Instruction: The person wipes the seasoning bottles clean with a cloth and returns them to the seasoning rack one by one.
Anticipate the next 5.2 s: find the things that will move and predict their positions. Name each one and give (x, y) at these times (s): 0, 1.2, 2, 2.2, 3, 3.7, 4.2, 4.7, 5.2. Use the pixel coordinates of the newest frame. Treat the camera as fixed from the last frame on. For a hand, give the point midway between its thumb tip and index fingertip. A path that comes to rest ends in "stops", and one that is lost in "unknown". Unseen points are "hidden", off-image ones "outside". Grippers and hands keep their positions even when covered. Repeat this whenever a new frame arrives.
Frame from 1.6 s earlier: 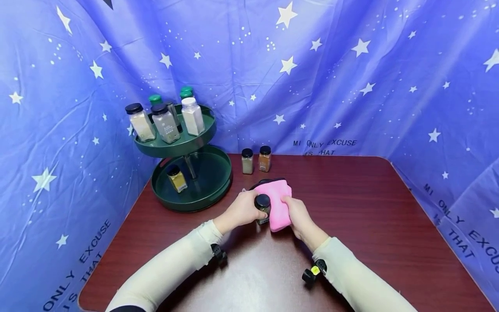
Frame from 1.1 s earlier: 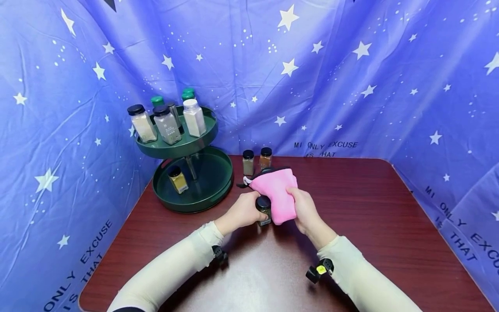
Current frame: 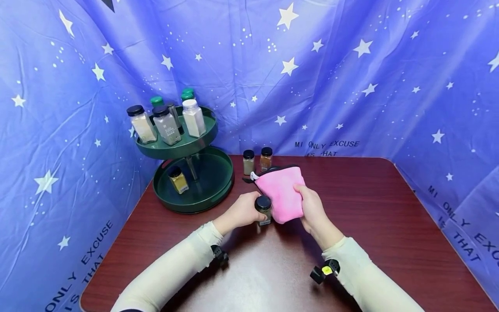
pink cloth with black trim: (282, 193) (285, 193) (283, 192) (281, 192) (280, 201) (279, 199) (278, 203) (280, 191) (284, 191)
right hand: (298, 187) (301, 186) (299, 186) (296, 187) (289, 199) (290, 196) (290, 201) (298, 185) (300, 185)

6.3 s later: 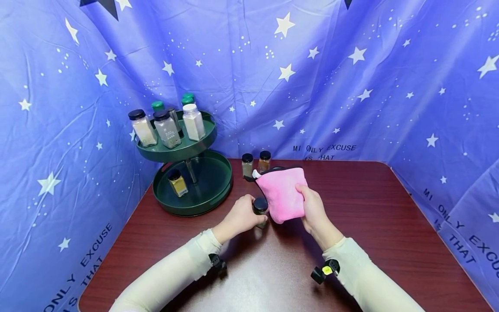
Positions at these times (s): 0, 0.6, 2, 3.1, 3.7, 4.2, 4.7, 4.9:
pink cloth with black trim: (284, 193) (282, 193) (276, 203) (277, 199) (281, 195) stops
right hand: (300, 187) (299, 187) (289, 201) (290, 195) (294, 189) (296, 190) stops

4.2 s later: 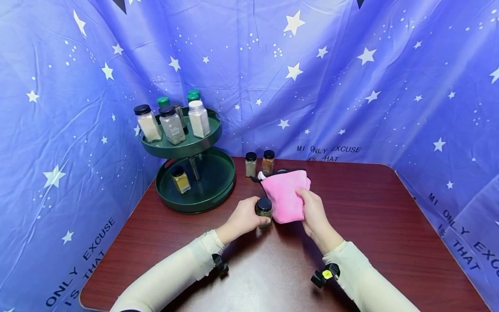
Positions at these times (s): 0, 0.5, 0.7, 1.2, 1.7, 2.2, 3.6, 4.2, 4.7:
black-capped jar of dark green herbs: (264, 212) (263, 211) (261, 208) (259, 200) (259, 193) (263, 191) stops
left hand: (273, 214) (272, 212) (271, 208) (269, 200) (268, 193) (271, 190) (273, 190) stops

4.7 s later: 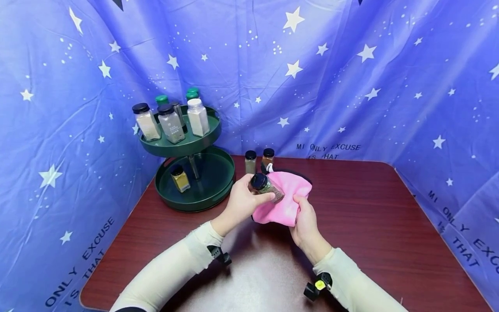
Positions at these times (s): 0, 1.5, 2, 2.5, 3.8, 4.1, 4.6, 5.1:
black-capped jar of dark green herbs: (266, 188) (237, 179) (220, 178) (202, 180) (190, 185) stops
left hand: (276, 189) (246, 178) (226, 176) (209, 177) (196, 181) (196, 182) (196, 180) (198, 175)
right hand: (298, 195) (304, 199) stops

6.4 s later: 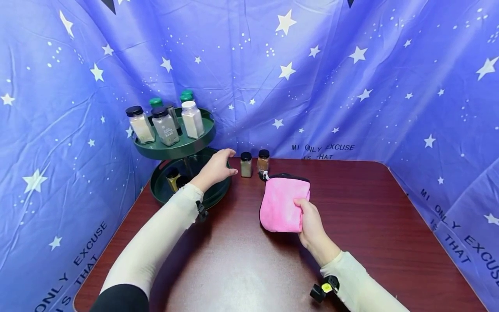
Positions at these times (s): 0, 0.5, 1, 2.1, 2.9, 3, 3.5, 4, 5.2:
black-capped jar of pale green seasoning: (246, 165) (246, 165) (246, 165) (247, 165) (247, 161) (247, 159) (246, 158) (252, 173) (261, 213)
left hand: (242, 162) (248, 158) (249, 157) (254, 161) (253, 159) (253, 157) (254, 156) (259, 171) (269, 213)

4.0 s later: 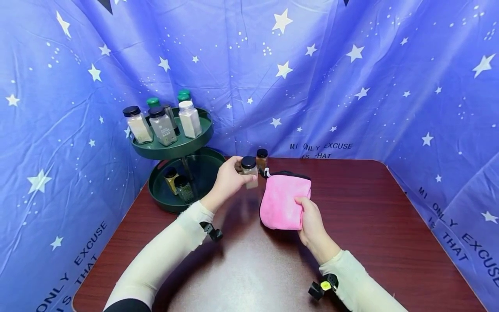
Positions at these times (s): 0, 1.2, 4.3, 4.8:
pink cloth with black trim: (285, 201) (287, 200) (253, 205) (257, 209)
black-capped jar of pale green seasoning: (249, 172) (258, 212) hidden (259, 229)
left hand: (257, 170) (267, 212) unknown
right hand: (300, 199) (299, 198) (256, 217) (271, 210)

